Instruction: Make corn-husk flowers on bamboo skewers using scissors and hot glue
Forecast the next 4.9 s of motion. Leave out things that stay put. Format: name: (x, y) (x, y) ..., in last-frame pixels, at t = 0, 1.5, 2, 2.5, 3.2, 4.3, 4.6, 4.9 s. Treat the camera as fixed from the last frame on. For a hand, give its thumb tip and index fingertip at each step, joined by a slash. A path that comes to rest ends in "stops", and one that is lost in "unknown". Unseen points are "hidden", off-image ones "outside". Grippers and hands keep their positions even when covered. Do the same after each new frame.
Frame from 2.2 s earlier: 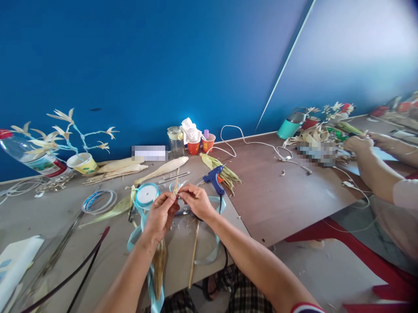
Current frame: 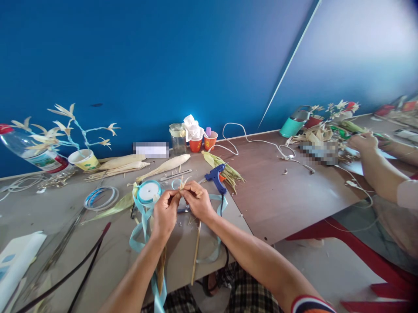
left hand: (180, 195)/(181, 195) (183, 194)/(182, 195) (183, 195)/(185, 194) (180, 192)/(180, 192) (177, 191)/(175, 193) (186, 198)/(182, 200) (188, 199)/(187, 198) (189, 200)/(188, 198)
right hand: (182, 191)/(179, 194) (182, 192)/(181, 194) (186, 190)/(184, 197) (184, 190)/(176, 190) (195, 181)/(190, 183) (185, 194)/(185, 194) stops

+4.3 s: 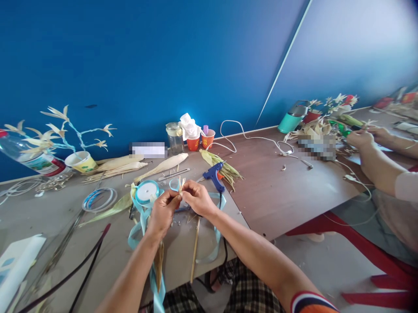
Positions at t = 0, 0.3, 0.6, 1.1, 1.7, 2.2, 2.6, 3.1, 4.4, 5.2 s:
small corn-husk flower: (181, 185) (183, 184) (184, 186) (180, 187) (178, 186) (179, 186) (179, 186) (180, 185) (171, 183) (169, 182)
left hand: (183, 197)/(179, 199) (185, 198)/(184, 197) (186, 199)/(185, 197) (180, 195)/(179, 197) (179, 192)/(178, 196) (180, 192)/(180, 196) (180, 194)/(180, 196) (181, 195)/(179, 195) (177, 192)/(173, 192) (173, 190)/(171, 192)
right hand: (182, 193)/(183, 193) (184, 194)/(184, 194) (186, 194)/(185, 195) (178, 193)/(182, 190) (179, 191)/(182, 190) (179, 189)/(182, 192) (179, 191)/(182, 191) (180, 192)/(184, 192) (183, 195)/(173, 191) (191, 186)/(188, 189)

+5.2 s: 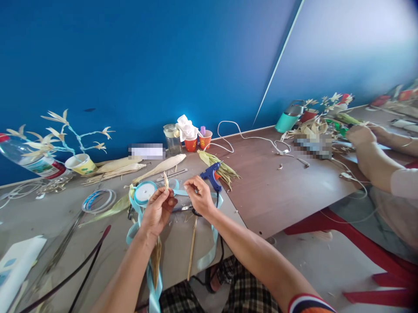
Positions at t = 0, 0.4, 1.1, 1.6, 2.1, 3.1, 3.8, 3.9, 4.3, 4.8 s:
small corn-husk flower: (166, 183) (170, 183) (178, 185) (162, 182) (162, 181) (146, 181) (111, 182) (112, 181) (141, 178) (160, 180)
large dried corn husk: (155, 257) (155, 257) (155, 257) (155, 257) (155, 257) (155, 257) (149, 249) (147, 246) (194, 177) (191, 179)
left hand: (170, 190)/(168, 192) (172, 191)/(172, 193) (180, 195)/(177, 195) (168, 191)/(166, 191) (166, 191)/(166, 192) (154, 190)/(154, 191) (126, 187)/(123, 189) (127, 187)/(126, 188) (150, 187)/(149, 188) (164, 189)/(161, 188)
right hand: (187, 186)/(185, 189) (186, 186)/(185, 188) (186, 184)/(185, 180) (197, 174)/(196, 177) (193, 177)/(199, 187) (183, 191)/(180, 191) (164, 230)/(156, 231) (161, 228)/(159, 231) (200, 170)/(202, 174) (194, 176)/(195, 177)

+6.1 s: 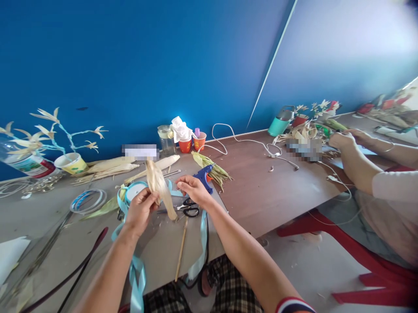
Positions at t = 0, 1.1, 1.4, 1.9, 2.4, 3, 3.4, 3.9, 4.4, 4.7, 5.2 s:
large dried corn husk: (159, 186) (143, 188) (142, 187) (115, 188) (117, 190) (122, 188) (126, 186) (124, 185) (147, 187) (159, 185) (171, 174)
black-handled scissors: (184, 208) (179, 211) (179, 210) (192, 204) (172, 211) (161, 199) (170, 190) (170, 194) (179, 185) (172, 189) (182, 180)
left hand: (159, 192)/(157, 195) (148, 190)/(147, 192) (148, 190)/(146, 191) (137, 189)/(135, 191) (136, 190)/(137, 193) (139, 189)/(143, 191) (139, 188)/(139, 189) (136, 187)/(136, 190) (151, 190)/(150, 193) (161, 194)/(160, 195) (174, 200)/(172, 201)
right hand: (176, 185)/(176, 186) (194, 211)/(187, 206) (194, 211)/(180, 203) (199, 213)/(190, 203) (167, 220)/(164, 210) (153, 206)/(152, 198) (164, 196)/(162, 188) (162, 199)/(160, 192) (170, 189)/(171, 180) (163, 198)/(168, 187) (173, 184)/(178, 176)

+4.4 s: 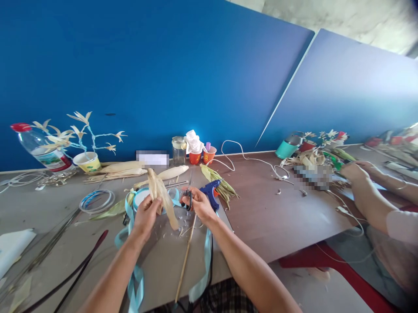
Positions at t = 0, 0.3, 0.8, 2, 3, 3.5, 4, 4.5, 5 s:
large dried corn husk: (160, 194) (171, 194) (184, 184) (166, 176) (173, 182) (174, 182) (180, 199) (184, 209) (183, 206)
black-handled scissors: (190, 197) (182, 199) (193, 191) (179, 208) (178, 210) (180, 211) (177, 211) (179, 217) (177, 213)
left hand: (162, 198)/(160, 200) (172, 202)/(170, 204) (184, 211)/(181, 211) (161, 197)/(159, 200) (165, 201)/(163, 205) (162, 202)/(161, 205) (149, 193)/(150, 191) (149, 191)/(149, 190) (148, 191)/(147, 193)
right hand: (181, 199)/(182, 190) (174, 207)/(177, 196) (184, 194)/(189, 186) (175, 215)/(173, 211) (175, 218)/(171, 214) (177, 220)/(173, 216) (178, 224)/(174, 218) (177, 224)/(174, 220) (178, 221)/(173, 217)

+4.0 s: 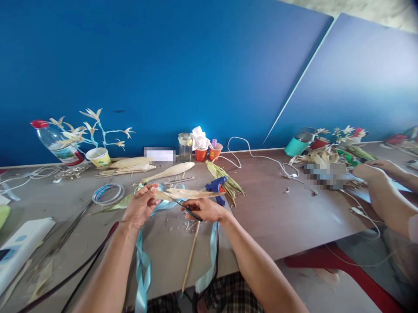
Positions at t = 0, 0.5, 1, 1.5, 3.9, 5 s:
large dried corn husk: (186, 194) (189, 204) (189, 201) (189, 199) (199, 212) (159, 272)
black-handled scissors: (184, 206) (185, 212) (183, 208) (191, 212) (176, 199) (195, 186)
left hand: (157, 188)/(158, 186) (156, 186)/(156, 184) (155, 185)/(154, 188) (157, 187)/(155, 186) (167, 190)/(162, 185) (169, 192)/(166, 191)
right hand: (184, 218)/(180, 212) (184, 218)/(180, 214) (184, 215)/(179, 212) (184, 214)/(180, 211) (185, 213)/(186, 210) (195, 194)/(194, 185)

